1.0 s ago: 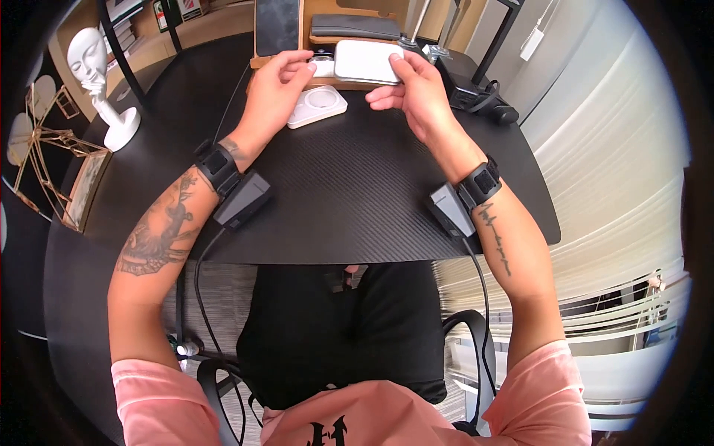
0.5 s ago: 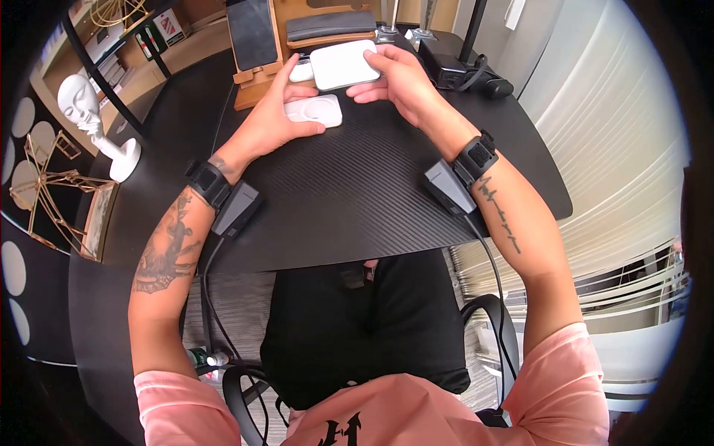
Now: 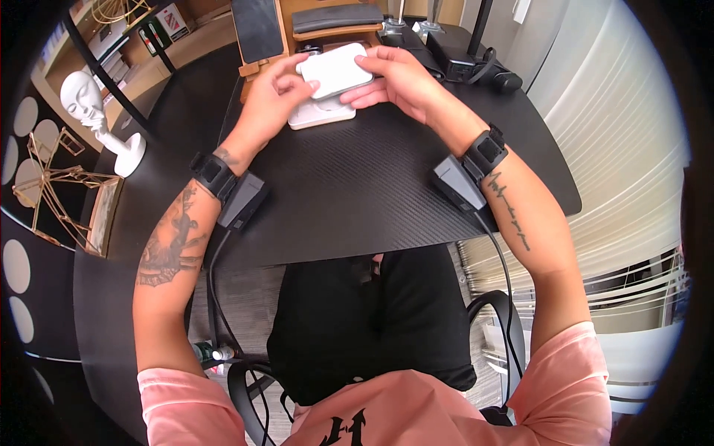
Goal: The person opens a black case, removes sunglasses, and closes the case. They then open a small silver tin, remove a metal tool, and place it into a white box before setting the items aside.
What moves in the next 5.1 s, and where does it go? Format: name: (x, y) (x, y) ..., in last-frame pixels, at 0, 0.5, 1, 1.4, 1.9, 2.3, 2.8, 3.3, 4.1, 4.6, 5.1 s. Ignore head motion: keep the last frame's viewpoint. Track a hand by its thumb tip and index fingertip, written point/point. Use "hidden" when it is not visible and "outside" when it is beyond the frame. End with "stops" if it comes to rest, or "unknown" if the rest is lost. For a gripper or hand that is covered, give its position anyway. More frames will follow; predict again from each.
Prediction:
flat silver-gray case with a white side: (335, 70) (321, 85) (320, 92) (323, 93) (325, 95) (323, 94) (327, 97) (342, 84) (343, 89) (331, 88) (331, 85)
white magnetic charger pack with ring marking: (322, 110) (322, 110) (322, 110) (322, 110) (322, 110) (322, 110) (322, 110) (336, 102) (319, 96) (304, 96) (308, 91)
left hand: (317, 89)/(310, 59) (293, 74)/(300, 72) (290, 81)/(291, 79) (296, 83)/(293, 82) (302, 83)/(299, 82) (296, 82)/(293, 82) (309, 89)/(307, 81) (326, 97)/(321, 66) (322, 84)/(325, 59) (316, 84)/(319, 61) (314, 80)/(317, 61)
right hand: (359, 55)/(352, 62) (347, 80)/(347, 74) (344, 88)/(344, 81) (341, 93)/(346, 79) (342, 92)/(347, 84) (341, 97)/(345, 85) (339, 117)/(343, 83) (338, 102)/(340, 73) (333, 90)/(342, 73) (330, 92)/(327, 77) (326, 88)/(325, 72)

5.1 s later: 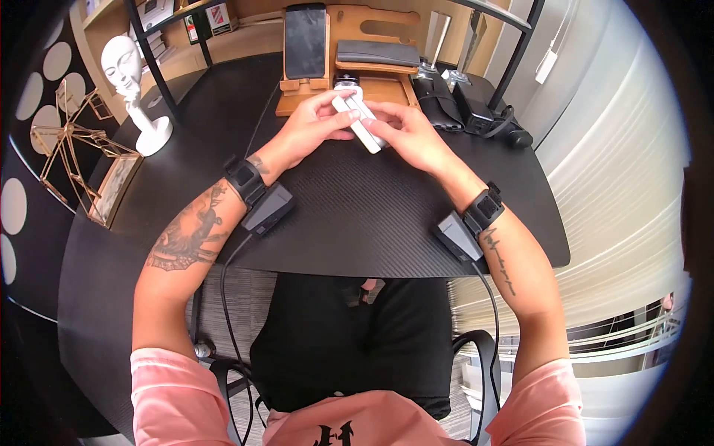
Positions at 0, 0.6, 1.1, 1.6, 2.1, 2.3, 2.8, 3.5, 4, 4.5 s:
flat silver-gray case with a white side: (367, 119) (385, 111) (377, 102) (375, 111) (366, 115) (367, 113) (368, 116) (370, 111) (367, 114) (369, 122)
white magnetic charger pack with ring marking: (357, 125) (360, 131) (360, 129) (358, 123) (356, 123) (357, 124) (355, 126) (359, 126) (357, 126) (364, 140)
right hand: (364, 122)/(363, 106) (400, 97)/(384, 105) (393, 95)/(383, 89) (377, 116)/(384, 101) (366, 127)/(371, 106) (366, 127)/(368, 110) (365, 128)/(367, 111) (369, 122)/(368, 105) (364, 128)/(367, 107) (366, 138)/(372, 109)

